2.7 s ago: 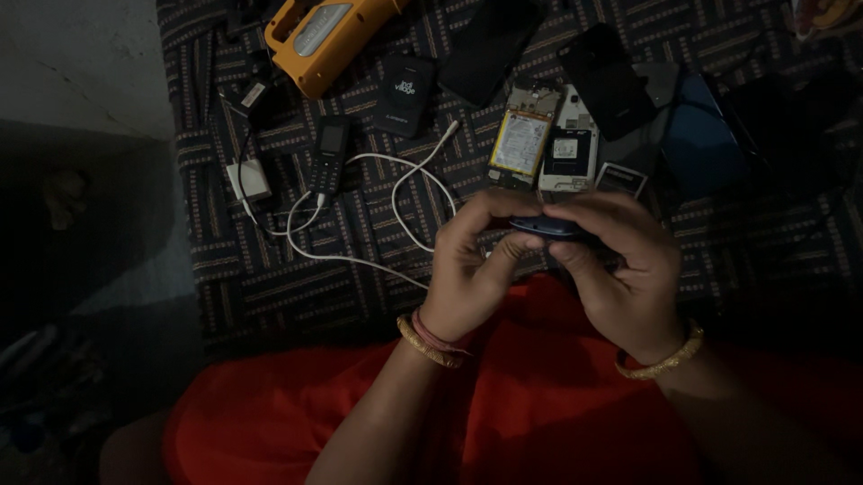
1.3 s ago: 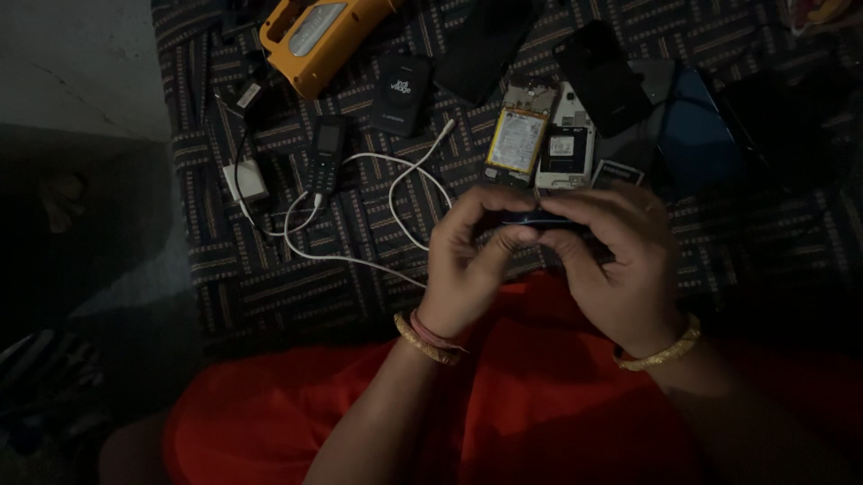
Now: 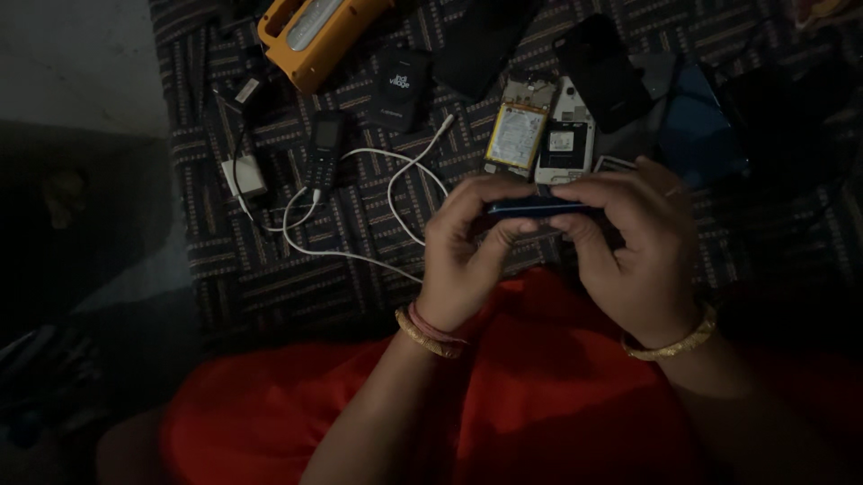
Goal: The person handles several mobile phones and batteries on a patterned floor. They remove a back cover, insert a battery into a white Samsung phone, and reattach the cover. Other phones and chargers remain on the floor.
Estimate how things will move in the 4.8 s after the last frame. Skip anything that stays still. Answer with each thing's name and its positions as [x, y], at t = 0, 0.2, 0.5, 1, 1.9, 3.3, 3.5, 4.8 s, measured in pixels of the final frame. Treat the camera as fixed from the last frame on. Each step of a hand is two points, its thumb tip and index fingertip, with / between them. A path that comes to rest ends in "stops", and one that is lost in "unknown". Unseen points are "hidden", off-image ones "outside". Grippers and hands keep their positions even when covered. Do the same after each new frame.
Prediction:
blue keypad phone: [539, 207] [541, 209] [544, 213] [549, 196] [557, 215] [480, 226] [482, 227] [502, 202]
left hand: [534, 220]/[529, 192] [534, 218]/[532, 197] [539, 221]/[536, 197] [511, 210]/[505, 187] [532, 226]/[530, 207] [460, 195]/[496, 168] [425, 178]/[498, 165] [441, 180]/[530, 168]
right hand: [554, 214]/[564, 192] [559, 209]/[566, 194] [559, 211]/[571, 200] [572, 200]/[581, 171] [564, 214]/[570, 197] [520, 241]/[534, 180] [504, 255]/[525, 191] [532, 234]/[531, 258]

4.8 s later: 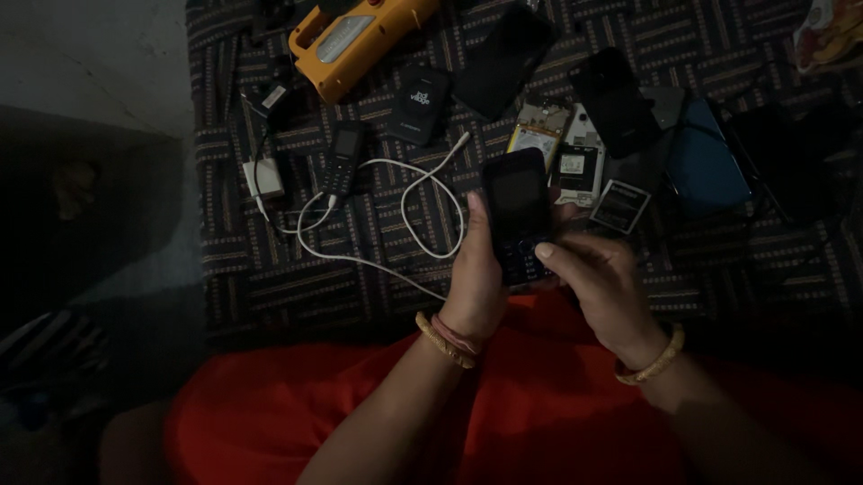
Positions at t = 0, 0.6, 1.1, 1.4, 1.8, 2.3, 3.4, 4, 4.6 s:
blue keypad phone: [520, 218] [579, 179] [582, 168] [586, 171] [583, 170] [579, 169] [546, 175] [395, 174] [368, 168]
left hand: [467, 193]/[549, 189] [541, 222]/[561, 204] [545, 221]/[562, 199] [543, 216]/[565, 198] [540, 213]/[559, 194] [538, 212]/[555, 194] [528, 214]/[544, 202] [396, 205]/[389, 192] [377, 201]/[359, 204]
right hand: [548, 251]/[545, 273] [611, 201]/[588, 208] [613, 202]/[598, 211] [614, 197]/[606, 231] [605, 202]/[585, 222] [600, 200]/[584, 216] [583, 202]/[559, 208] [570, 213]/[549, 218] [571, 213]/[549, 216]

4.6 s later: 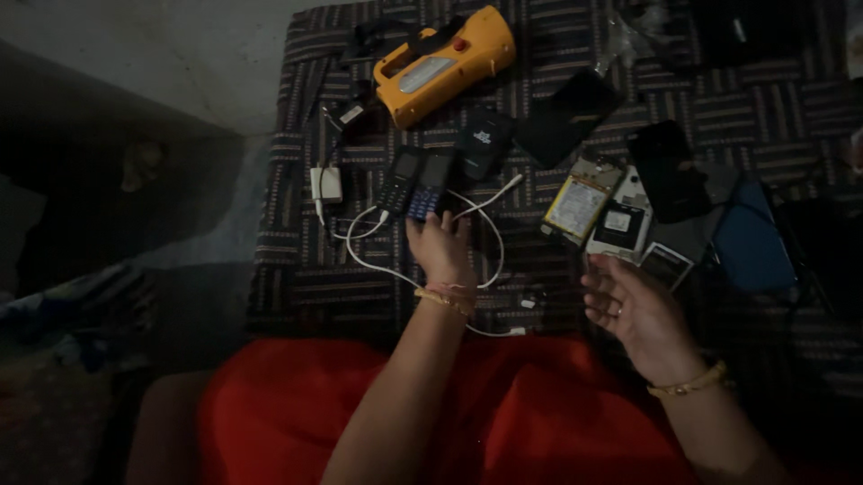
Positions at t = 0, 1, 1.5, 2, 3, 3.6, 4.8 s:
smartphone with yellow-edged battery: [581, 202] [581, 202] [608, 205] [611, 210] [536, 206] [578, 232] [565, 220]
glossy black phone back cover: [669, 171] [669, 171] [669, 171] [722, 173] [618, 150] [690, 198] [740, 158]
left hand: [431, 217]/[410, 217] [522, 218]/[531, 214] [542, 215]/[549, 224] [522, 202]/[562, 221] [496, 192]/[556, 194] [534, 200]/[610, 219] [519, 200]/[588, 209]
right hand: [616, 262]/[593, 262] [603, 271]/[595, 257] [612, 262]/[600, 258] [617, 263]/[604, 262] [584, 268]/[621, 228] [635, 249]/[631, 237] [710, 234]/[704, 253]

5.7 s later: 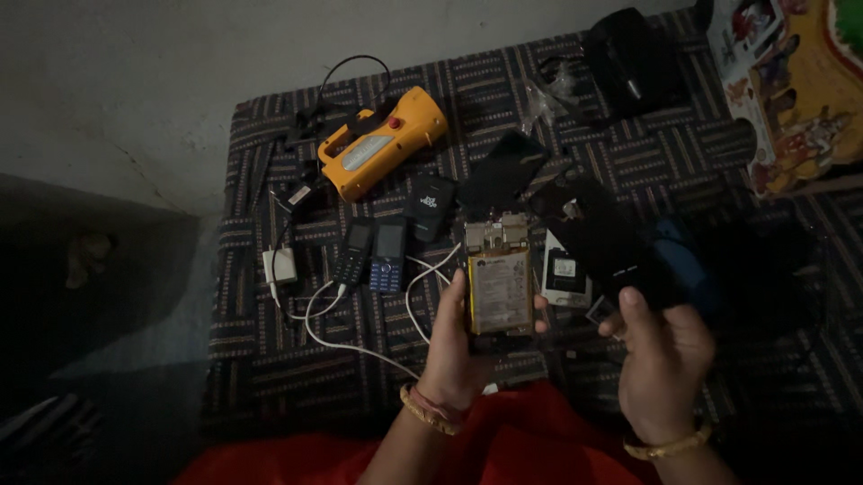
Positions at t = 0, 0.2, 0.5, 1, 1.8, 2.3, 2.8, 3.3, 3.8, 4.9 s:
smartphone with yellow-edged battery: [499, 282] [500, 280] [504, 282] [504, 285] [495, 288] [502, 286] [522, 296] [557, 321] [561, 325] [563, 329]
glossy black phone back cover: [601, 245] [591, 248] [566, 264] [516, 274] [506, 280] [508, 279] [524, 294] [561, 320] [565, 324] [567, 329]
left hand: [455, 270]/[522, 266] [455, 269]/[520, 264] [459, 270]/[522, 264] [468, 276]/[521, 275] [468, 276]/[521, 286] [469, 278]/[519, 275] [483, 281]/[554, 297] [514, 301]/[575, 319] [524, 305]/[579, 327] [532, 313]/[584, 342]
right hand: [628, 293]/[633, 328] [614, 300]/[610, 329] [574, 318]/[574, 303] [531, 336]/[542, 299] [528, 348]/[527, 302] [517, 353]/[524, 314] [587, 292]/[578, 275] [631, 280]/[620, 263] [625, 288]/[620, 274] [620, 288]/[621, 278]

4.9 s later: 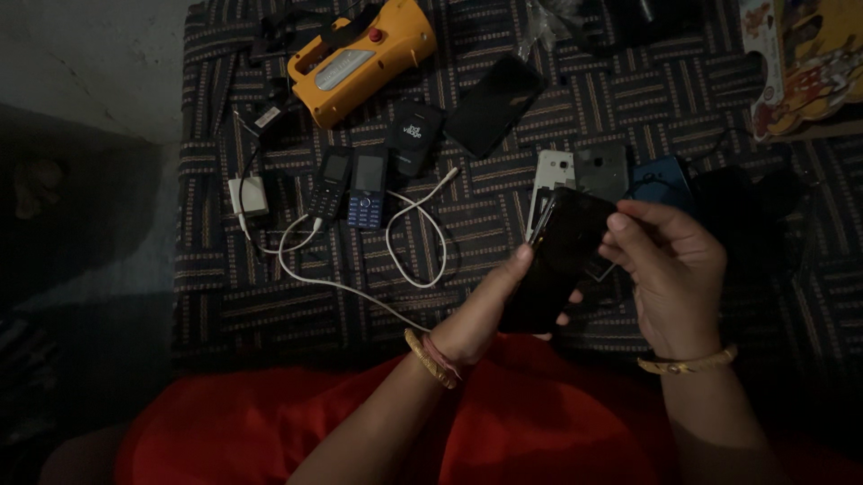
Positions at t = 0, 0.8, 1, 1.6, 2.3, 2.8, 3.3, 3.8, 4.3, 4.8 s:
smartphone with yellow-edged battery: [554, 261] [560, 271] [560, 272] [565, 273] [539, 280] [536, 281] [546, 275] stops
glossy black phone back cover: [558, 261] [564, 271] [564, 272] [568, 273] [540, 282] [537, 282] [546, 278] stops
left hand: [524, 243]/[574, 275] [551, 276]/[577, 286] [552, 278]/[578, 287] [549, 267]/[571, 279] [525, 245]/[531, 232] [522, 244]/[530, 241] [544, 269]/[549, 250] [530, 260]/[538, 242] [530, 262]/[537, 240] [529, 265]/[536, 251]
right hand: [617, 219]/[619, 208] [612, 224]/[593, 203] [607, 226]/[589, 210] [611, 225]/[599, 209] [568, 251]/[564, 236] [563, 253]/[556, 237] [569, 268]/[568, 249] [564, 267]/[566, 248] [563, 274]/[565, 254] [564, 277]/[562, 255]

